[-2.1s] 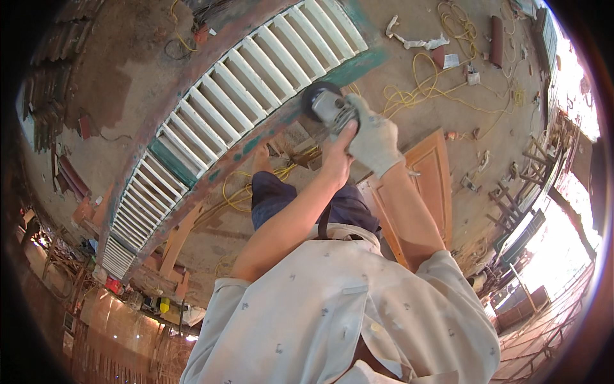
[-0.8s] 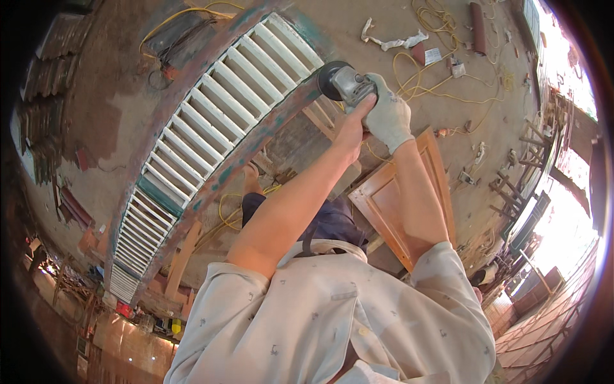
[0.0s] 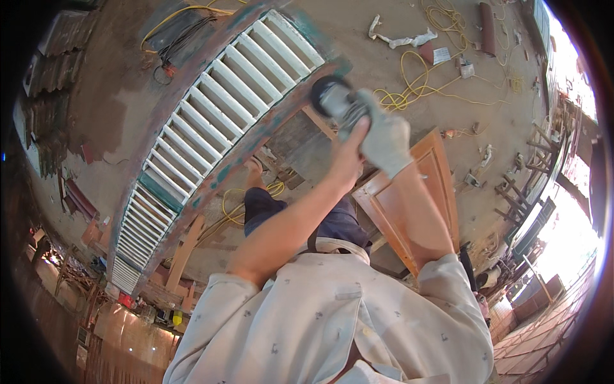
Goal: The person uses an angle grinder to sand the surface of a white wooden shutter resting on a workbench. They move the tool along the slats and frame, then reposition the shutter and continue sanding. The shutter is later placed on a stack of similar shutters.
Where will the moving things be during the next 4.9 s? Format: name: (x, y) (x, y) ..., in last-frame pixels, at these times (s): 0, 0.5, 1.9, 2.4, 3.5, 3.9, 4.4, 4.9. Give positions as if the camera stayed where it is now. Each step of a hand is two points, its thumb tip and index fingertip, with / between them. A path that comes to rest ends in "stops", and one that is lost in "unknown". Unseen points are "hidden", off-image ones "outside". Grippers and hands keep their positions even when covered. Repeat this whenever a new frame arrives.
angle grinder: (341, 104) (340, 96) (449, 141) (468, 165) (363, 71) (353, 46) (323, 3) (362, 60)
left hand: (358, 120)/(363, 118) (364, 106)/(368, 109) outside outside/(375, 379) (377, 69)/(381, 56) (366, 37)/(365, 23) outside (372, 45)/(368, 31)
right hand: (353, 128)/(360, 97) (357, 113)/(363, 86) (447, 137)/(454, 119) (479, 150)/(472, 135) (385, 71)/(356, 52) (374, 46)/(340, 31) (349, 4)/outside (380, 52)/(345, 43)

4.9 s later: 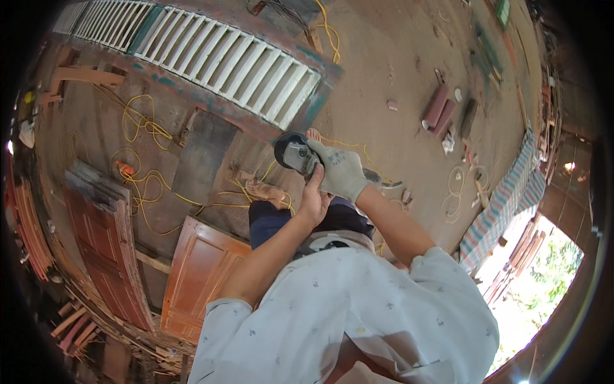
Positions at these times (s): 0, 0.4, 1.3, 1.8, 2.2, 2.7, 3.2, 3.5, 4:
angle grinder: (301, 158) (329, 114) (344, 92) (303, 153) (369, 76) (421, 145) (409, 170) (402, 186) (404, 211)
left hand: (318, 161)/(330, 155) (345, 118)/(356, 115) (365, 100)/(368, 102) (319, 152)/(332, 144) (387, 97)/(386, 102) (290, 174)/(276, 141) (302, 192)/(302, 165) (272, 195)/(270, 194) (252, 217)/(254, 226)
right hand: (315, 169)/(310, 139) (345, 128)/(336, 98) (360, 109)/(355, 82) (323, 160)/(311, 133) (374, 93)/(383, 69) (420, 128)/(420, 122) (413, 153)/(408, 146) (412, 171)/(402, 165) (421, 203)/(409, 195)

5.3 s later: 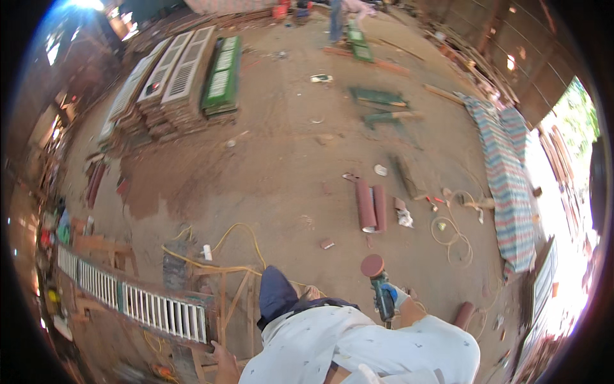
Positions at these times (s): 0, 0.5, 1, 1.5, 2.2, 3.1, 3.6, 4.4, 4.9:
angle grinder: (380, 290) hidden hidden hidden (308, 106) (272, 86) (275, 81) (276, 81) (283, 81)
left hand: (212, 340)/(220, 350) (223, 311)/(231, 322) (213, 131)/(228, 131) (220, 5)/outside (240, 91)/(234, 90) (239, 92)/(233, 88) (240, 103)/(238, 108) (223, 105)/(223, 106) (223, 104)/(223, 105)

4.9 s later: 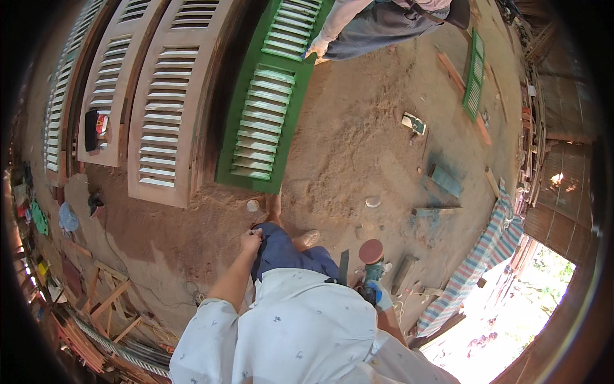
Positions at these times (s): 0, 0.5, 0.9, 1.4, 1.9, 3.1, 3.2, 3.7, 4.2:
angle grinder: (372, 275) (374, 268) (370, 263) (375, 263) (396, 231) (430, 182) (429, 180) (421, 166) (420, 174)
left hand: (261, 228)/(262, 233) (263, 219)/(264, 225) (256, 217)/(256, 221) (256, 230)/(257, 227) (291, 208)/(290, 202) (316, 69)/(313, 48) (313, 69)/(310, 47) (321, 86)/(303, 63) (332, 117)/(314, 114)
right hand: (373, 282)/(372, 280) (372, 276)/(370, 275) (372, 279)/(370, 279) (381, 279)/(378, 278) (403, 237)/(399, 238) (432, 187)/(430, 191) (432, 185)/(429, 189) (424, 172)/(421, 174) (423, 178)/(420, 184)

